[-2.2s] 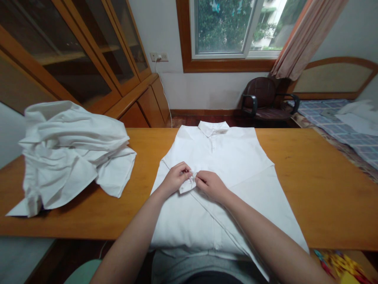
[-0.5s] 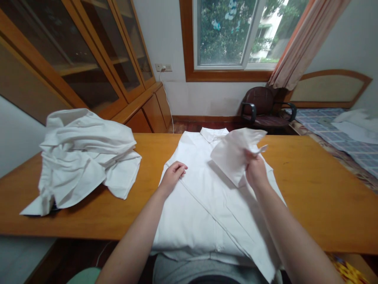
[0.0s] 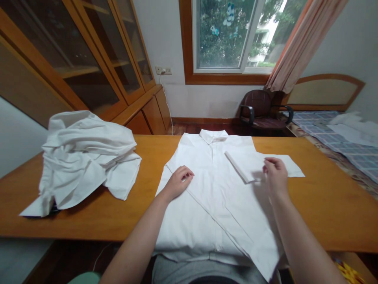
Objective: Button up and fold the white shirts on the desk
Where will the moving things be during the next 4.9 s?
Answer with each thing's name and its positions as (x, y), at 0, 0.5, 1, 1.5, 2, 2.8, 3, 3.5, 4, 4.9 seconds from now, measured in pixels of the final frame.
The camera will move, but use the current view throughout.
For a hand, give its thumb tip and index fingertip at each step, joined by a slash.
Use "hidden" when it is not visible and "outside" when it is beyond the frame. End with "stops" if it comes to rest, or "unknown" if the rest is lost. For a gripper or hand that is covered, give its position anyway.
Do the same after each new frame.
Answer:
left hand: (192, 176)/(194, 178) (188, 172)/(190, 173) (193, 186)/(191, 168) (194, 180)/(199, 176) (198, 186)/(199, 183) (209, 166)/(207, 170) (206, 163)/(204, 166) (205, 163)/(202, 166) (206, 164)/(204, 166) (206, 165)/(202, 168)
right hand: (264, 163)/(266, 162) (227, 194)/(224, 181) (214, 156)/(212, 145) (214, 172)/(212, 166) (222, 180)/(220, 172) (217, 155)/(218, 151) (210, 160)/(211, 159) (205, 169)/(208, 167) (206, 169)/(209, 175) (205, 171)/(206, 176)

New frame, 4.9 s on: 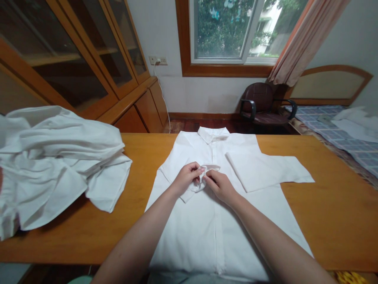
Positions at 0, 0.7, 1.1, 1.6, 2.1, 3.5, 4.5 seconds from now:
white button-up shirt: (215, 193) (215, 193) (216, 193) (216, 195) (211, 202) (207, 200) (208, 201)
left hand: (205, 170)/(201, 174) (206, 171)/(201, 175) (190, 160)/(188, 152) (185, 166)/(181, 151) (182, 156)/(186, 153) (202, 163)/(203, 164) (202, 161)/(203, 163)
right hand: (204, 178)/(205, 183) (204, 178)/(204, 183) (209, 173)/(205, 171) (216, 170)/(213, 166) (203, 191)/(195, 191) (207, 163)/(207, 165) (208, 163)/(207, 164)

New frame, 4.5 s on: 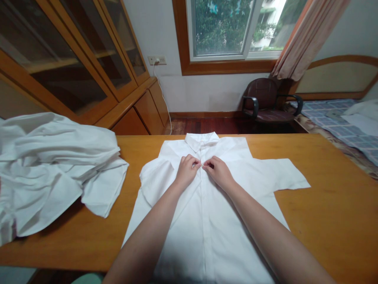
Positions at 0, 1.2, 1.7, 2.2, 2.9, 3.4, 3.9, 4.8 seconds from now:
white button-up shirt: (204, 205) (205, 205) (205, 204) (202, 203) (192, 199) stops
left hand: (199, 164)/(200, 165) (198, 163)/(200, 164) (201, 167)/(204, 162) (196, 163)/(199, 155) (185, 153)/(190, 151) (188, 181)/(189, 184) stops
right hand: (204, 166)/(204, 167) (210, 167)/(205, 166) (212, 160)/(210, 158) (207, 162)/(206, 160) (207, 185)/(203, 180) (199, 181)/(198, 181) (194, 185)/(193, 182) (194, 183)/(195, 184)

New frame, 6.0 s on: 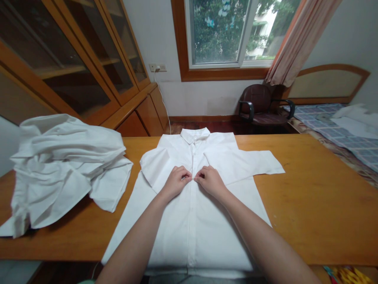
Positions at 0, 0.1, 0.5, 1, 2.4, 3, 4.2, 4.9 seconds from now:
left hand: (191, 178)/(192, 180) (191, 178)/(192, 180) (192, 178)/(193, 179) (191, 177)/(192, 179) (191, 176)/(192, 178) (190, 174)/(191, 177) (191, 177)/(194, 175) (191, 167)/(194, 166)
right hand: (195, 178)/(196, 180) (195, 178)/(196, 180) (195, 178)/(197, 180) (198, 179)/(197, 180) (198, 177)/(195, 177) (206, 174)/(202, 174) (204, 169)/(201, 169) (210, 187)/(207, 176)

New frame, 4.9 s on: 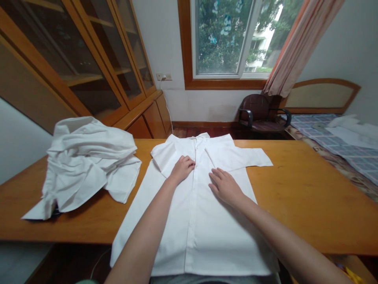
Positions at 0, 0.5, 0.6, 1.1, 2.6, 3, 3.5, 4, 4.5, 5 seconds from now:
left hand: (194, 166)/(197, 165) (193, 176)/(196, 177) (193, 181)/(195, 182) (193, 186)/(193, 186) (193, 186)/(193, 187) (193, 185)/(194, 188) (193, 185)/(194, 187) (193, 185)/(194, 186) (192, 186)/(196, 188) (190, 187)/(196, 187)
right hand: (211, 184)/(209, 174) (212, 180)/(210, 171) (212, 180)/(209, 173) (197, 187)/(197, 187) (197, 186)/(198, 188) (197, 186)/(198, 188) (198, 188)/(197, 188) (199, 187)/(198, 188) (200, 185)/(194, 179) (206, 187)/(200, 187)

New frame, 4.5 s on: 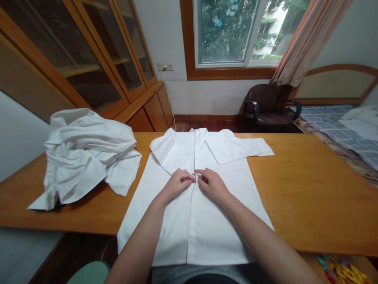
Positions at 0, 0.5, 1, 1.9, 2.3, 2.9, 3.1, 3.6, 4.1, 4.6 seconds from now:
white button-up shirt: (196, 181) (196, 180) (198, 181) (198, 168) stops
left hand: (192, 180)/(196, 183) (190, 182)/(196, 181) (193, 178)/(197, 171) (193, 170)/(197, 165) (192, 191)/(194, 191) stops
right hand: (200, 180)/(194, 173) (206, 182)/(201, 181) (210, 182)/(206, 174) (211, 164)/(209, 157) (212, 166)/(209, 162) (197, 195)/(197, 192) stops

